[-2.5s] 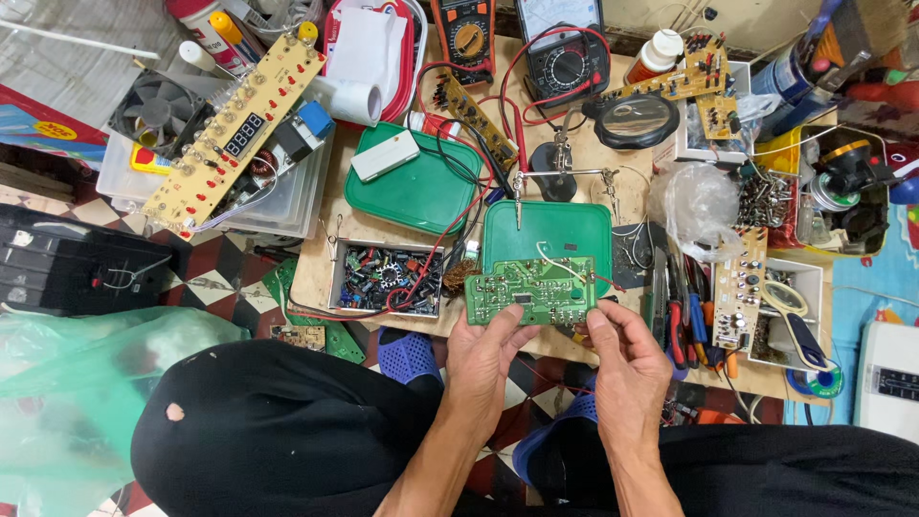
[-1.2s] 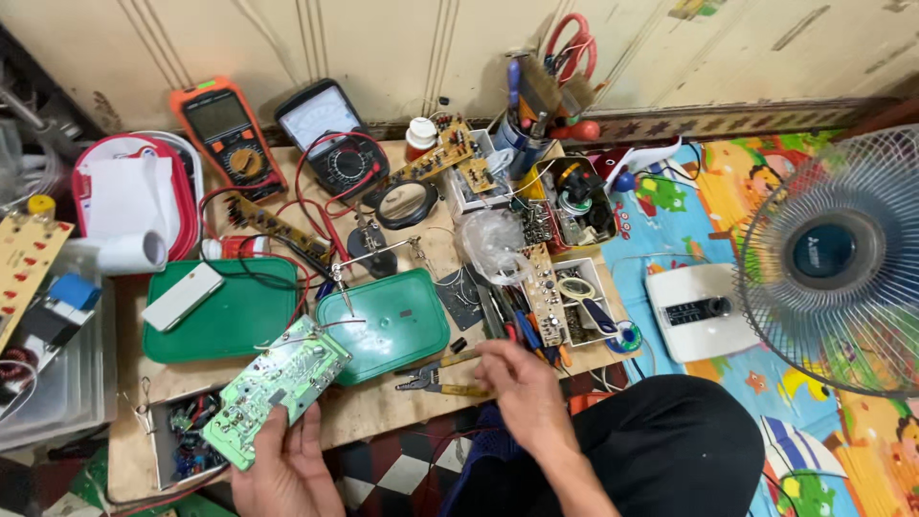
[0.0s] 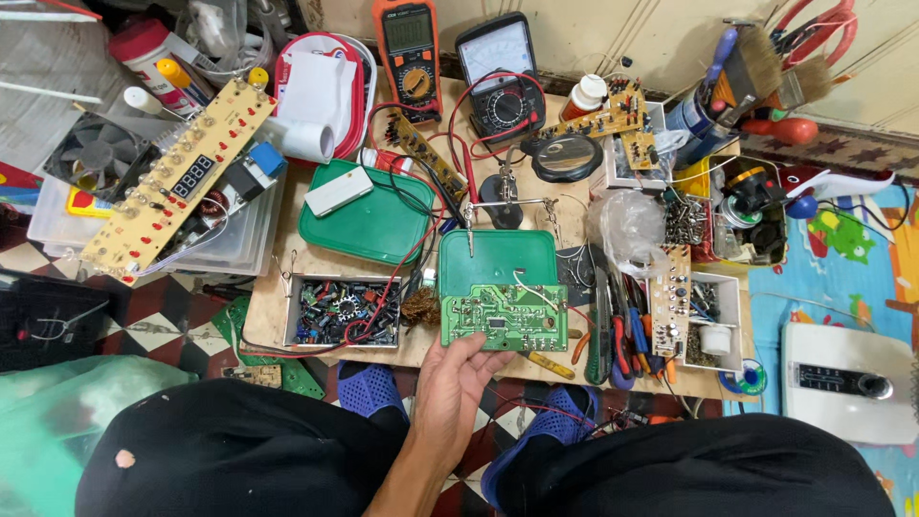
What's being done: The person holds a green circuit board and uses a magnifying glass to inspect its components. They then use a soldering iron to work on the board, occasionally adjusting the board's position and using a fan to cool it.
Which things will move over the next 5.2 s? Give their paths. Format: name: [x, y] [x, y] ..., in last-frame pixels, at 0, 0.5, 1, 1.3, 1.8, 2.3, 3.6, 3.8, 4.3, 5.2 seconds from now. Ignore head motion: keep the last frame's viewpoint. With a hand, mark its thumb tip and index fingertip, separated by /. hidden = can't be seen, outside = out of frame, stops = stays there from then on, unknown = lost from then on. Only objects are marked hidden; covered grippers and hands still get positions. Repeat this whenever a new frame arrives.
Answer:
green circuit board: [504, 319] [494, 307] [504, 307] [505, 306] [502, 306] [505, 385] [515, 310] stops
cream magnifying glass with blue handle: hidden [516, 368] [506, 371] [507, 372] [507, 371] [539, 350] [532, 365] [530, 365] stops
left hand: [481, 339]/[474, 320] [479, 334]/[471, 331] [483, 333]/[480, 313] [485, 333]/[481, 311] [483, 334]/[478, 307] [501, 335]/[509, 313] [501, 338]/[503, 318] [499, 337]/[501, 316] stops

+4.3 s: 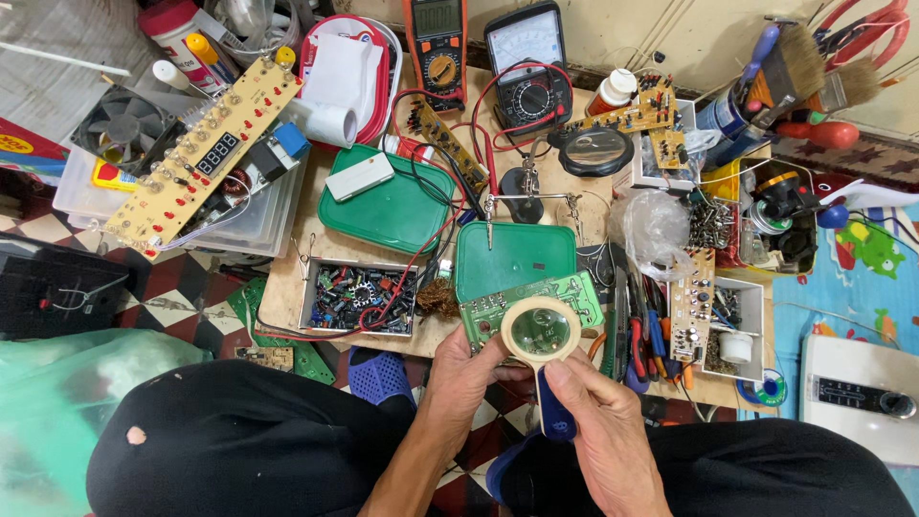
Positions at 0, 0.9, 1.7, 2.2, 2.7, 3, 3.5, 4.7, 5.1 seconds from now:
green circuit board: [530, 303] [529, 300] [527, 300] [529, 299] [529, 298] [530, 297] [530, 298] [543, 312] [706, 322]
cream magnifying glass with blue handle: [547, 360] [543, 360] [543, 358] [544, 358] [544, 356] [543, 356] [545, 357] [749, 315] [753, 326]
left hand: [515, 329]/[517, 308] [512, 328]/[515, 306] [515, 328]/[518, 307] [515, 330]/[518, 309] [517, 330]/[519, 310] [516, 331]/[520, 309] [517, 331]/[521, 311] [519, 317]/[522, 313] [671, 352]/[631, 383]
right hand: [550, 368]/[533, 339] [546, 367]/[524, 343] [547, 367]/[536, 335] [547, 368]/[535, 335] [546, 366]/[534, 332] [546, 366]/[533, 335] [546, 365]/[535, 332] [753, 326]/[762, 312] outside/[903, 353]

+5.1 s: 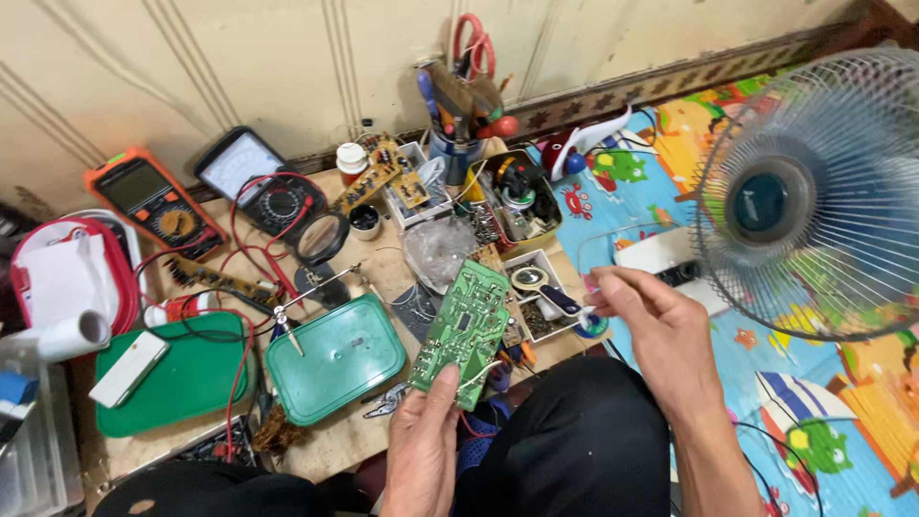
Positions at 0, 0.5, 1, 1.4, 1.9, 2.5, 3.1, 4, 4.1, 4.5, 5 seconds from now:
green circuit board: [461, 333] [563, 353] [482, 395] [431, 387] [447, 387] [449, 389] [451, 392] [462, 386] [452, 376] [375, 386] [340, 415]
electric table fan with white base: [775, 213] [775, 213] [775, 213] [783, 203] [789, 217] [796, 210] [811, 206] [663, 281] stops
left hand: [448, 374]/[431, 421] [535, 404]/[533, 359] [484, 394]/[474, 369] [432, 391]/[416, 373] [449, 390]/[434, 372] [451, 389]/[437, 372] [450, 391]/[439, 375] [449, 383]/[447, 370] [439, 383]/[439, 375] [376, 407]/[362, 387] [341, 433]/[335, 426]
right hand: [599, 283]/[586, 277] [600, 364]/[599, 319] [783, 292]/[778, 264] outside outside outside outside unknown

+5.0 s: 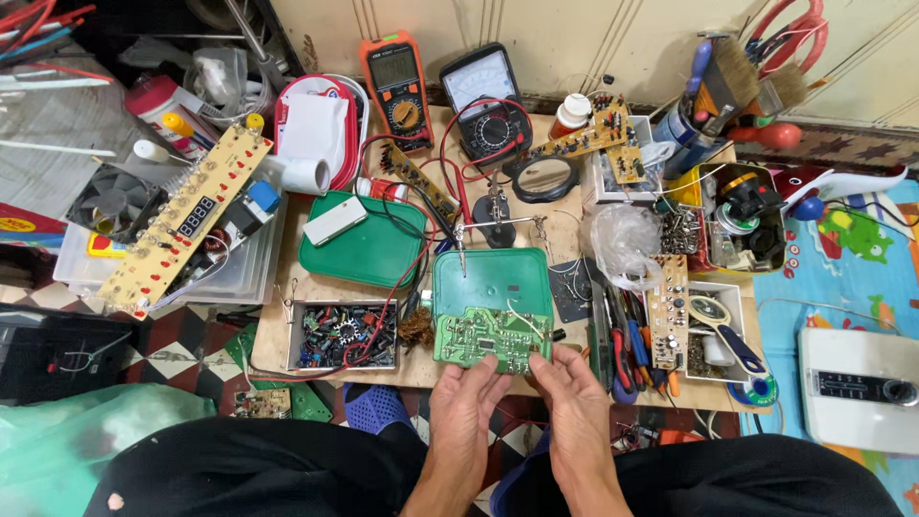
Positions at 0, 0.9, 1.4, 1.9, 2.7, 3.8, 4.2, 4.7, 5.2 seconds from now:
green circuit board: [492, 340] [489, 333] [599, 334] [662, 316] [613, 323] [553, 333] [617, 328] stops
left hand: [492, 357]/[485, 347] [469, 348]/[476, 351] [554, 385]/[558, 377] [489, 430]/[494, 411] [479, 444]/[482, 423] [488, 340]/[497, 334] [462, 376]/[470, 367] [511, 502]/[494, 499] [486, 505]/[468, 484]
right hand: [534, 360]/[542, 349] [534, 347]/[549, 325] [615, 350]/[617, 347] [675, 334]/[678, 347] [629, 344]/[636, 365] [570, 349]/[577, 363] [629, 344]/[634, 363] [634, 351]/[641, 364] [634, 351]/[640, 359]

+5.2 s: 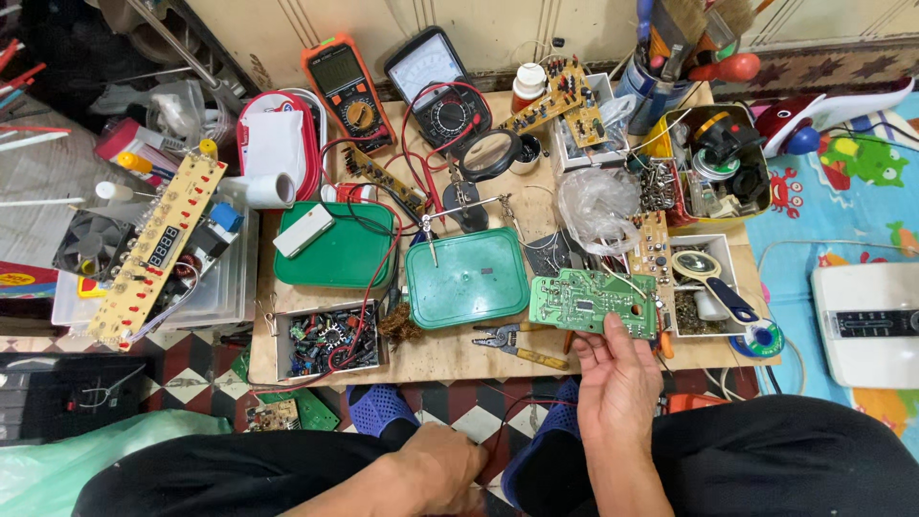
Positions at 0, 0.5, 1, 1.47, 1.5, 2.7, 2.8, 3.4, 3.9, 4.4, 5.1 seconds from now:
green circuit board: [593, 303] [593, 304] [583, 297] [613, 315] [616, 317] [463, 262] [482, 256] [462, 287] [449, 293] stops
tangled ball of copper wire: [398, 325] [398, 325] [411, 345] hidden hidden [388, 352] stops
left hand: [481, 493]/[465, 475] [448, 435]/[442, 444] outside [412, 292]/[431, 304] [409, 289]/[429, 300] [391, 320]/[395, 337] [392, 318]/[395, 337] [385, 306]/[395, 321] [406, 323]/[408, 329] [418, 342]/[416, 347] [415, 339]/[413, 346]
right hand: [609, 320]/[618, 327] [609, 322]/[617, 327] [599, 315]/[607, 325] [637, 319]/[629, 303] [633, 321]/[621, 301] [487, 275]/[491, 266] [504, 267]/[508, 256] [473, 295]/[501, 282] [475, 324]/[497, 303] [459, 320]/[453, 329] [460, 323]/[455, 321]

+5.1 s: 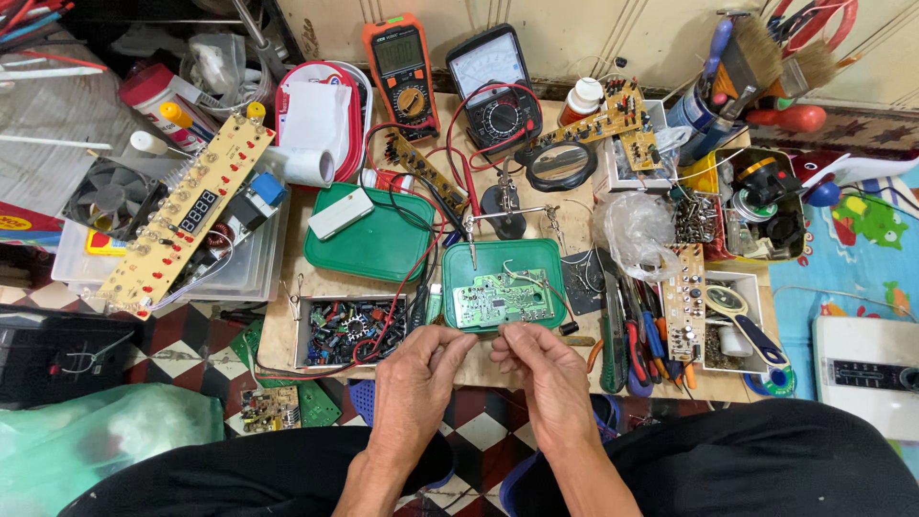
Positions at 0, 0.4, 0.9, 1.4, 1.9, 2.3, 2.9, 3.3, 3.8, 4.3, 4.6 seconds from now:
left hand: [471, 343]/[465, 349] [465, 342]/[459, 348] [488, 352]/[481, 314] [486, 346]/[489, 353] [479, 338]/[483, 343] [463, 323]/[467, 326] [459, 312]/[460, 313] [465, 315]/[465, 314] stops
right hand: [510, 331]/[501, 328] [519, 327]/[511, 324] [498, 336]/[490, 332] [501, 337]/[495, 336] [503, 335]/[496, 333] [537, 329]/[536, 322] [554, 307]/[562, 302] [550, 311]/[552, 302] [574, 309]/[575, 300] [570, 315]/[571, 306] [568, 315]/[569, 306]

